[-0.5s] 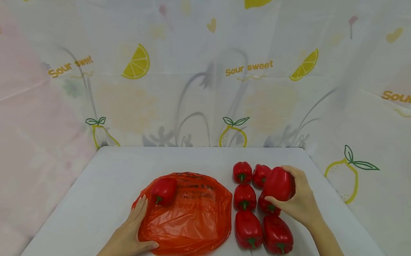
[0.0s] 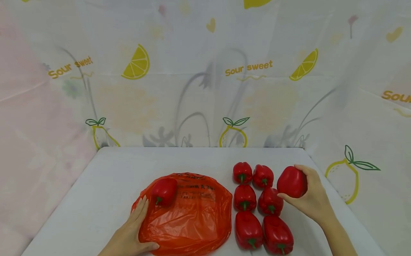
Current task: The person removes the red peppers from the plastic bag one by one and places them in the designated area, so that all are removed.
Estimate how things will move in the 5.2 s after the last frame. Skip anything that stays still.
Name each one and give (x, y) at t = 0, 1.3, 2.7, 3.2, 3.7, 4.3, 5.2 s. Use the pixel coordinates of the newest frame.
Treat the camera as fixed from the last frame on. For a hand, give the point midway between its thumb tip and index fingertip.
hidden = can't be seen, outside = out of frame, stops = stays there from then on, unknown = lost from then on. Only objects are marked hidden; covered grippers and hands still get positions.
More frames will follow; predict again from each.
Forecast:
red bell pepper: (292, 183) (289, 193) stops
right hand: (285, 181) (282, 195) (283, 189) (266, 189) (246, 193) (214, 198) (176, 210)

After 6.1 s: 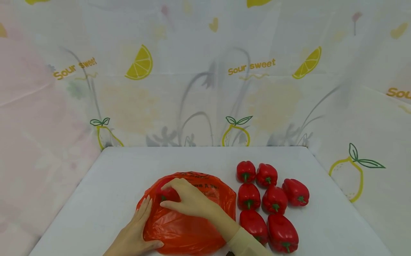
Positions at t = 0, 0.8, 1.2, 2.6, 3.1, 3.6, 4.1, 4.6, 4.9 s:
red bell pepper: (168, 192) (168, 192) (171, 192) (186, 190) (197, 188) (209, 187) (233, 186) (255, 191) (271, 193)
right hand: (158, 198) (159, 200) (166, 195) (176, 192) (189, 188) (202, 187) (226, 185) (249, 189) (264, 191)

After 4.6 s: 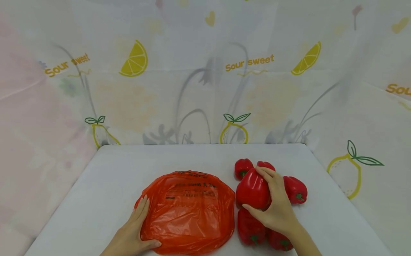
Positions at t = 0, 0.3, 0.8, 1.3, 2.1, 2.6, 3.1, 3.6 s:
red bell pepper: (253, 191) (269, 192) (296, 196) (304, 213) (298, 215) stops
right hand: (247, 188) (262, 190) (290, 195) (296, 213) (292, 220) (283, 209) (266, 208) (230, 190)

